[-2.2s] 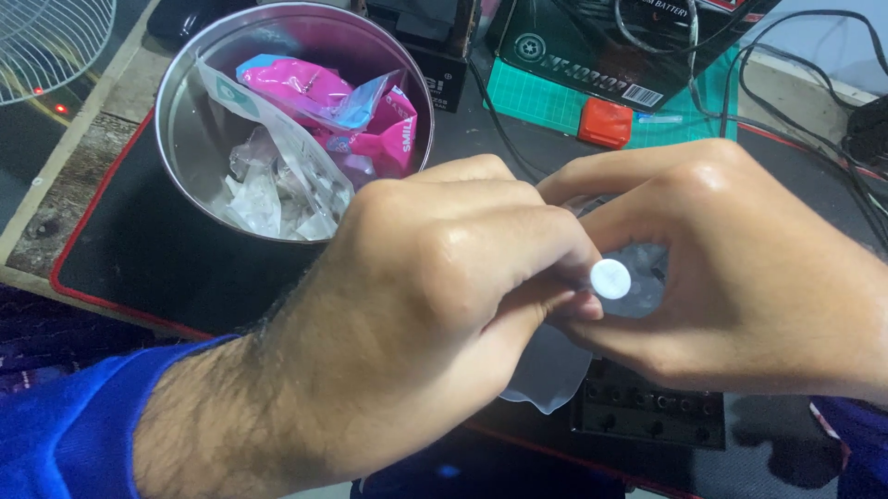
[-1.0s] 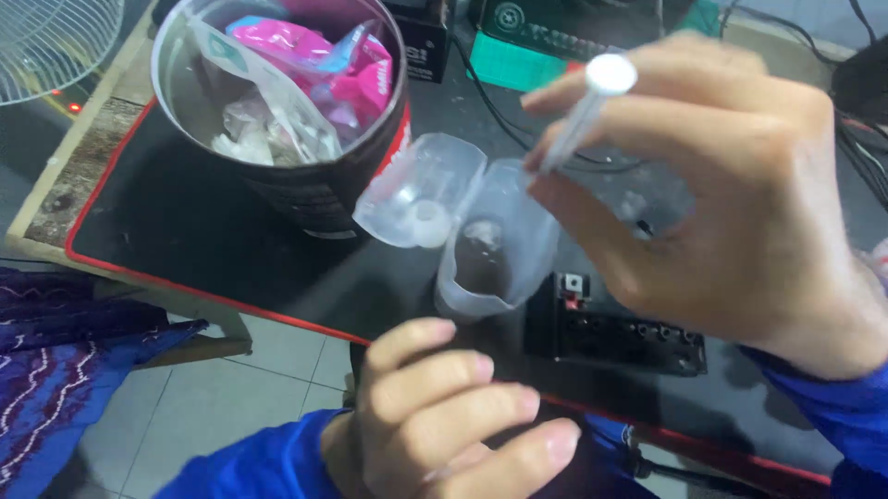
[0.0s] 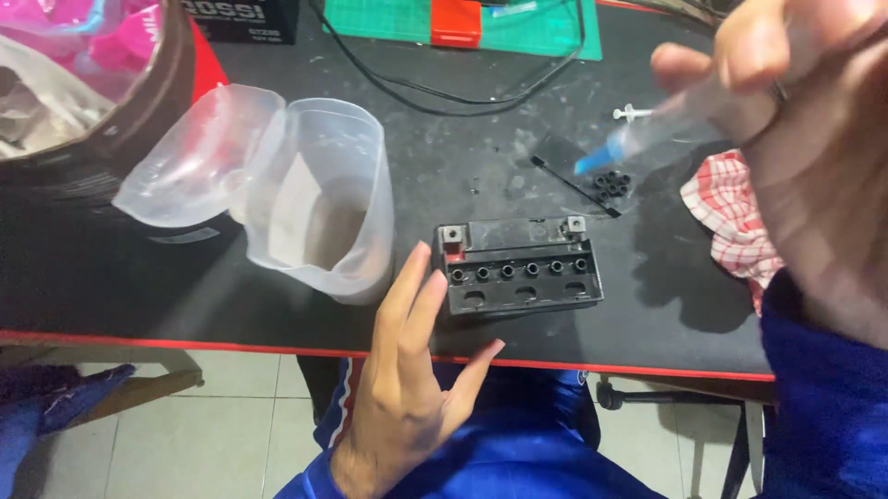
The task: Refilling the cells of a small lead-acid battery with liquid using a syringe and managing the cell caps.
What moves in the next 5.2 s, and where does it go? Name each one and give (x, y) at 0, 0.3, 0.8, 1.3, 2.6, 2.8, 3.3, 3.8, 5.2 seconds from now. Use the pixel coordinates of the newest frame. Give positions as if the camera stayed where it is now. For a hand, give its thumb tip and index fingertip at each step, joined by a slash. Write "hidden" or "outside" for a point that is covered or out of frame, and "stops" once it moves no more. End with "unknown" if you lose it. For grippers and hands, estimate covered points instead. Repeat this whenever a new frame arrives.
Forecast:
large syringe with blue needle hub: (708, 108) (735, 129) (668, 210) (644, 209) (653, 221) (659, 217) (657, 223) (676, 219) (632, 229)
left hand: (494, 331)/(435, 281) (503, 311)/(432, 237) (494, 296)/(434, 222) (494, 298)/(440, 222) (493, 300)/(441, 225) (492, 300)/(441, 225) (491, 300)/(439, 224) (493, 300)/(441, 225) (497, 303)/(432, 224)
right hand: outside/(850, 46) (871, 114)/(828, 79) (814, 182)/(789, 208) (755, 175)/(755, 204) (784, 190)/(786, 215) (768, 190)/(775, 213) (779, 193)/(790, 220) (791, 196)/(801, 222) (759, 214)/(761, 250)

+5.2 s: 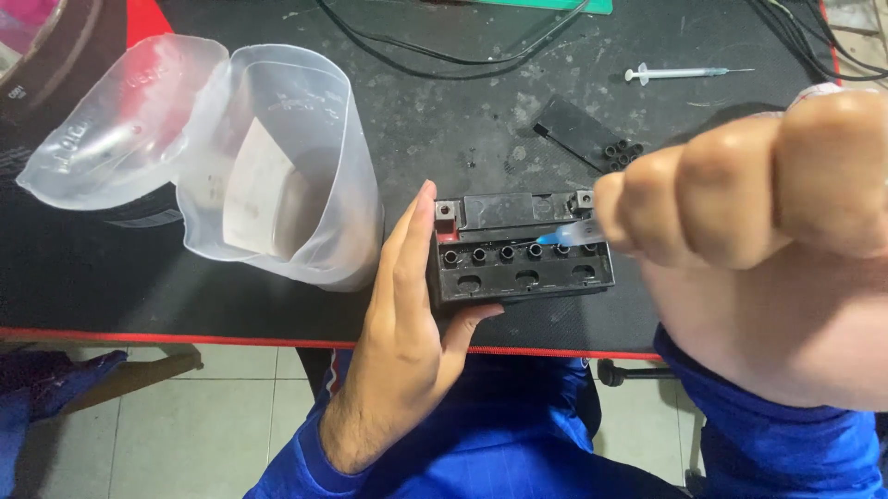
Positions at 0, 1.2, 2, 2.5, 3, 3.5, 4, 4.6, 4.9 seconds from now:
large syringe with blue needle hub: (666, 215) (776, 207) (835, 205) (789, 215) (755, 232) (610, 240) (575, 245) (549, 250) (655, 239)
right hand: (861, 196)/(837, 241) outside outside outside (859, 282)/(862, 296) (795, 215)/(728, 250) (745, 208)/(686, 250) (700, 236)/(675, 224) outside/(829, 234)

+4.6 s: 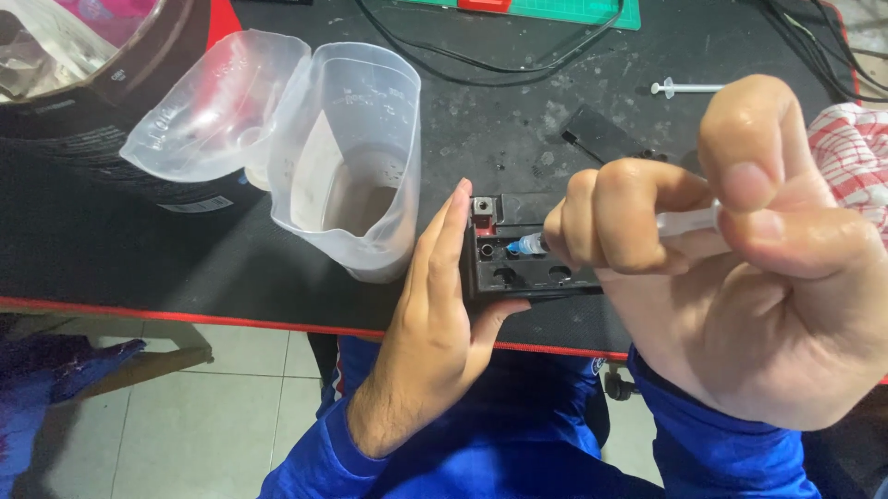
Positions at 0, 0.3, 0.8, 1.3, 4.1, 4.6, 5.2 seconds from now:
large syringe with blue needle hub: (610, 231) (717, 219) (765, 202) (747, 211) hidden hidden hidden
small black lead-acid battery: (541, 252) (559, 244) (570, 240) (565, 241) hidden hidden hidden
right hand: (759, 216)/(733, 209) outside/(881, 213) outside outside/(883, 200) (366, 85)/(366, 15) (396, 50)/(381, 31) (363, 46)/(372, 63)

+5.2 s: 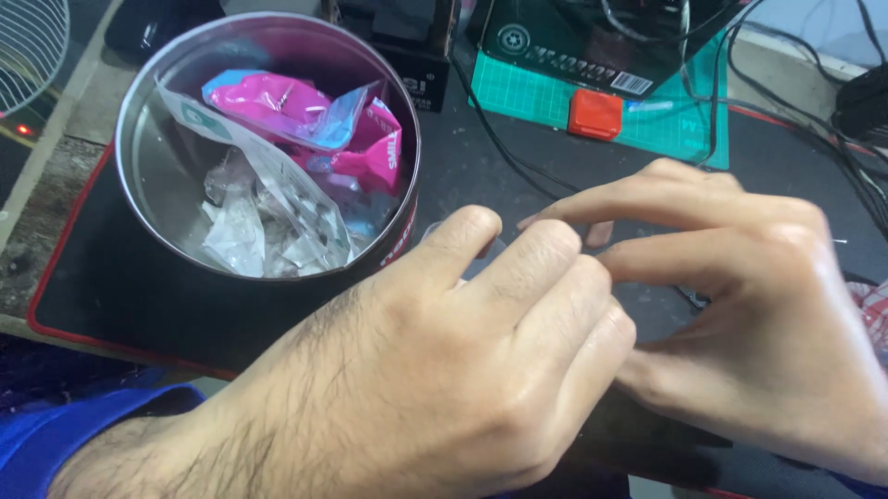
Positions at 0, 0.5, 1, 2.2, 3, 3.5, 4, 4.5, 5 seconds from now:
left hand: (568, 350)/(544, 358) (557, 308)/(550, 350) (510, 302)/(544, 321) (524, 310)/(528, 364) (568, 307)/(558, 339) (578, 295)/(577, 325) (569, 282)/(560, 313) (572, 281)/(569, 331) (543, 289)/(549, 320)
right hand: (569, 303)/(574, 316) (599, 323)/(551, 329) (567, 337)/(563, 333) (572, 353)/(539, 322) (584, 352)/(564, 331) (579, 343)/(563, 310) (572, 325)/(549, 300) (577, 323)/(608, 310) (568, 336)/(579, 335)

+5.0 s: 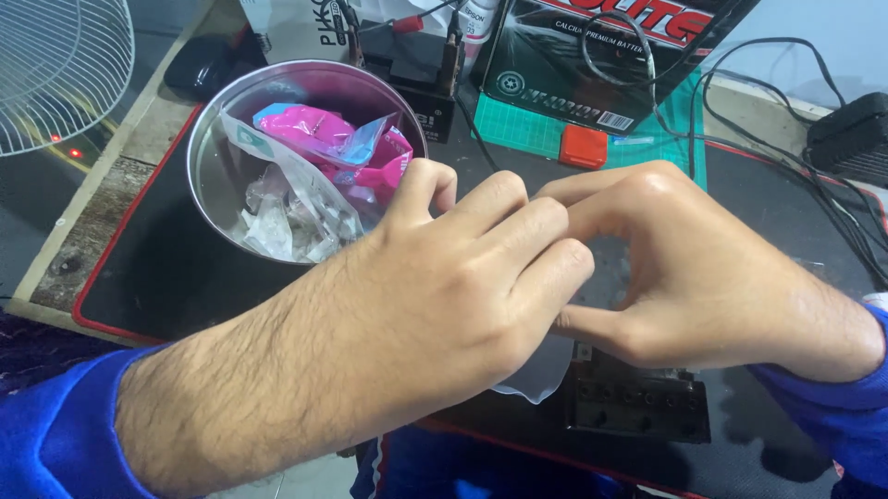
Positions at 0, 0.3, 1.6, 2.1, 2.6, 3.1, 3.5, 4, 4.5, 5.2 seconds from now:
large syringe with blue needle hub: hidden hidden (554, 297) (550, 297) (552, 287) (551, 278) (552, 284) (555, 284) (563, 293) (644, 312)
left hand: (521, 250)/(526, 275) (508, 250)/(521, 284) (522, 285)/(538, 280) (513, 276)/(529, 293) (488, 265)/(526, 277) (515, 260)/(523, 271) (503, 262)/(523, 279) (529, 260)/(529, 282) (560, 278)/(539, 294) outside
right hand: (546, 301)/(555, 300) (552, 314)/(550, 305) (516, 322)/(528, 301) (519, 322)/(553, 312) (520, 309)/(542, 301) (519, 304)/(529, 297) (525, 307)/(541, 305) (525, 301)/(538, 303) (543, 311)/(542, 311) (646, 322)/(600, 300)

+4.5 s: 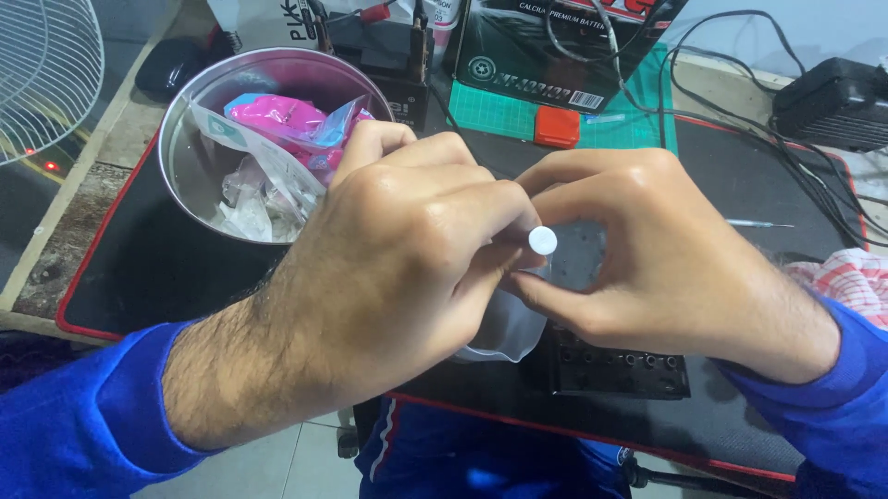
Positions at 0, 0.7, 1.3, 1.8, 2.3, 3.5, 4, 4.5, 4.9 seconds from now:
large syringe with blue needle hub: (534, 249) (605, 254) outside outside (873, 369) (837, 401) (820, 397) (811, 399) (798, 392)
left hand: (530, 234)/(509, 249) (524, 498)/(488, 450) (627, 451)/(559, 342) (618, 399)/(568, 311) (582, 398)/(569, 314) (601, 390)/(557, 312) stops
right hand: (518, 270)/(517, 271) (606, 261)/(566, 248) outside outside outside outside/(880, 431) outside/(842, 419) outside/(836, 412) outside/(831, 396)

